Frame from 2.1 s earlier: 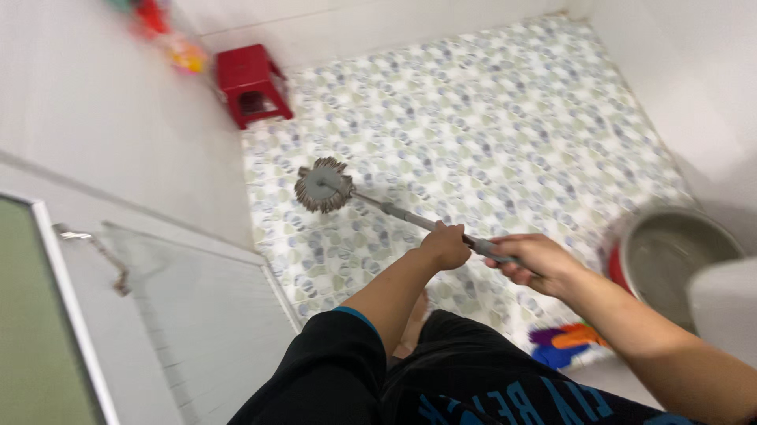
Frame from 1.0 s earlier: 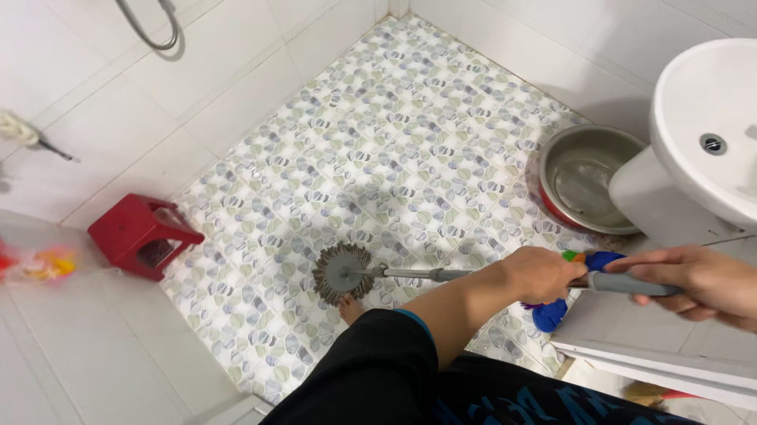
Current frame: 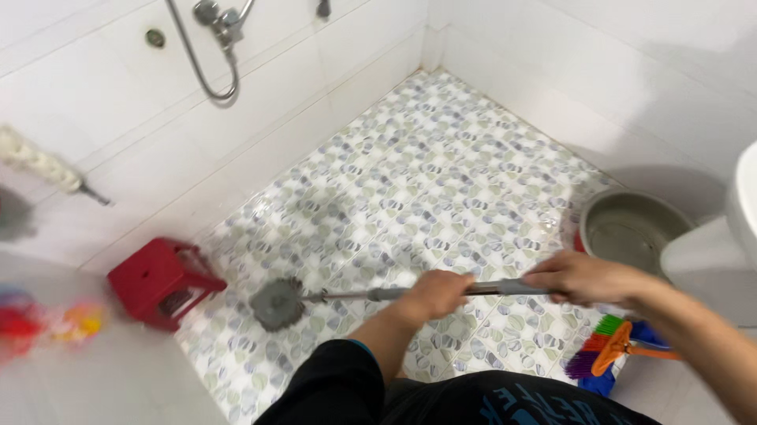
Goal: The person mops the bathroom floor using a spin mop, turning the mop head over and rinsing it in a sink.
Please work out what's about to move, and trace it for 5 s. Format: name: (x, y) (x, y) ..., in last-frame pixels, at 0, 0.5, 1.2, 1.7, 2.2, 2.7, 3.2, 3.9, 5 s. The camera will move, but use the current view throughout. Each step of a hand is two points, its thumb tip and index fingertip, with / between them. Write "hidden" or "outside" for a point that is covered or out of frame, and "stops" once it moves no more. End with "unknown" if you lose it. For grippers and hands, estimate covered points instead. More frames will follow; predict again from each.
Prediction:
grey spin mop: (381, 294) (443, 272) (342, 203) (460, 146) (382, 136) (317, 107) (409, 28) (347, 14) outside
left hand: (469, 301)/(470, 288) (557, 285)/(559, 274) (382, 215)/(382, 210) (519, 140)/(520, 135) (424, 145)/(428, 144) (360, 115)/(360, 114) (475, 3)/outside (380, 9)/(380, 6) outside
right hand: (531, 283)/(526, 287) (671, 248)/(660, 263) (419, 192)/(430, 204) (590, 97)/(584, 108) (461, 105)/(468, 114) (383, 66)/(386, 78) outside outside outside

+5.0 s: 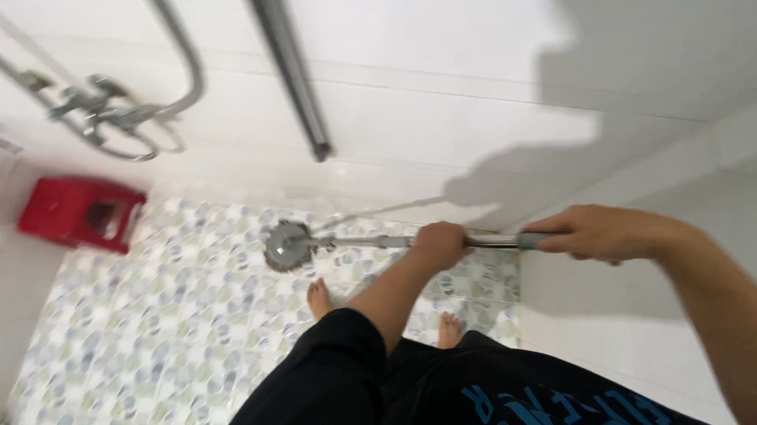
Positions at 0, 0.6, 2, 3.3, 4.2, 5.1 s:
grey spin mop: (388, 242) (488, 249) (478, 271) outside outside outside
left hand: (474, 251)/(463, 248) (583, 269)/(570, 259) (572, 247)/(556, 238) outside outside outside
right hand: (537, 245)/(527, 236) (697, 276)/(701, 265) (680, 215)/(663, 194) outside outside outside

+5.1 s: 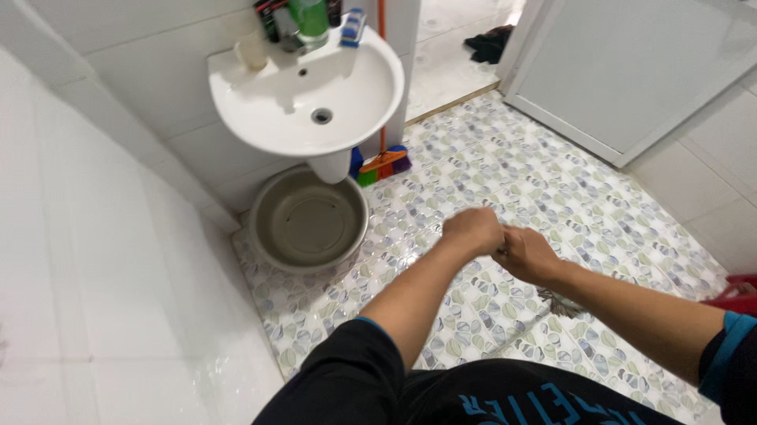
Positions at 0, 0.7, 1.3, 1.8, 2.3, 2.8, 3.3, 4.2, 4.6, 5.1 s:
grey spin mop: (556, 301) (327, 341) (517, 255) (598, 205) (468, 154) (361, 159) (499, 149) (492, 111) (396, 85) (457, 118)
left hand: (497, 241)/(487, 235) (186, 298)/(184, 317) (380, 161)/(372, 163) (538, 193)/(521, 188) (437, 85)/(413, 111) (303, 103)/(287, 127) (446, 102)/(428, 113) (463, 60)/(457, 66) (383, 27)/(370, 41) (412, 67)/(409, 70)
right hand: (493, 250)/(496, 241) (218, 348)/(216, 313) (384, 195)/(388, 187) (525, 207)/(525, 193) (417, 135)/(425, 132) (291, 152)/(300, 148) (427, 144)/(429, 143) (447, 98)/(453, 97) (369, 85)/(371, 89) (398, 95)/(397, 96)

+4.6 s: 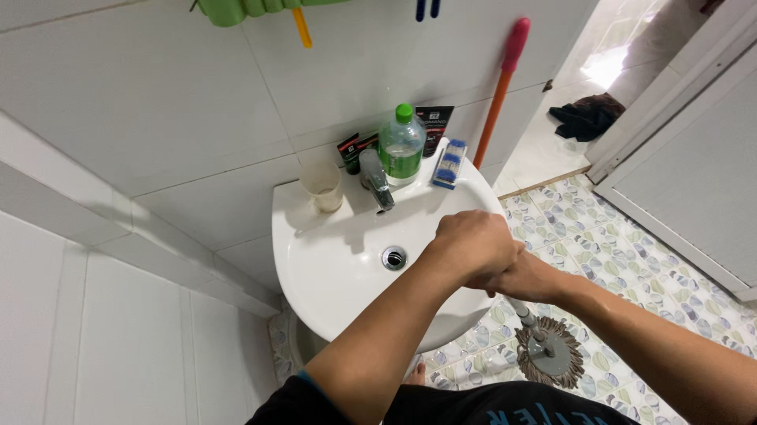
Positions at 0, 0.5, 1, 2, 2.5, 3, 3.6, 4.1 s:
grey spin mop: (524, 315) (604, 361) outside (575, 262) (608, 269) (705, 284) (608, 234) (666, 254)
left hand: (521, 249)/(492, 247) (541, 268)/(531, 262) (696, 332)/(685, 324) (546, 179)/(531, 190) (578, 190)/(568, 185) (642, 252)/(628, 249) (549, 158)/(533, 170) (593, 170)/(576, 172)
right hand: (477, 284)/(477, 282) (510, 286)/(505, 278) (667, 338)/(669, 330) (514, 225)/(527, 231) (550, 218)/(547, 217) (621, 269)/(623, 267) (531, 196)/(528, 194) (560, 204)/(551, 202)

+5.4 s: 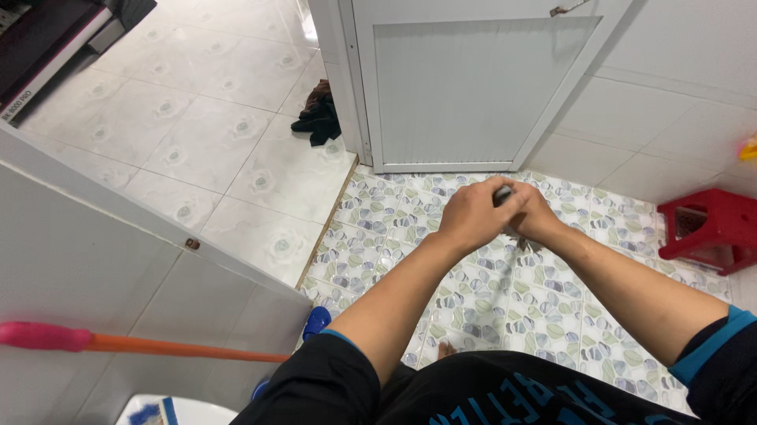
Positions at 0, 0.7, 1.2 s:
grey spin mop: (518, 236) (411, 178) (404, 120)
left hand: (527, 196)/(513, 189) (404, 105)/(399, 115) (389, 41)/(385, 62)
right hand: (495, 210)/(491, 199) (404, 139)/(407, 141) (390, 84)/(396, 95)

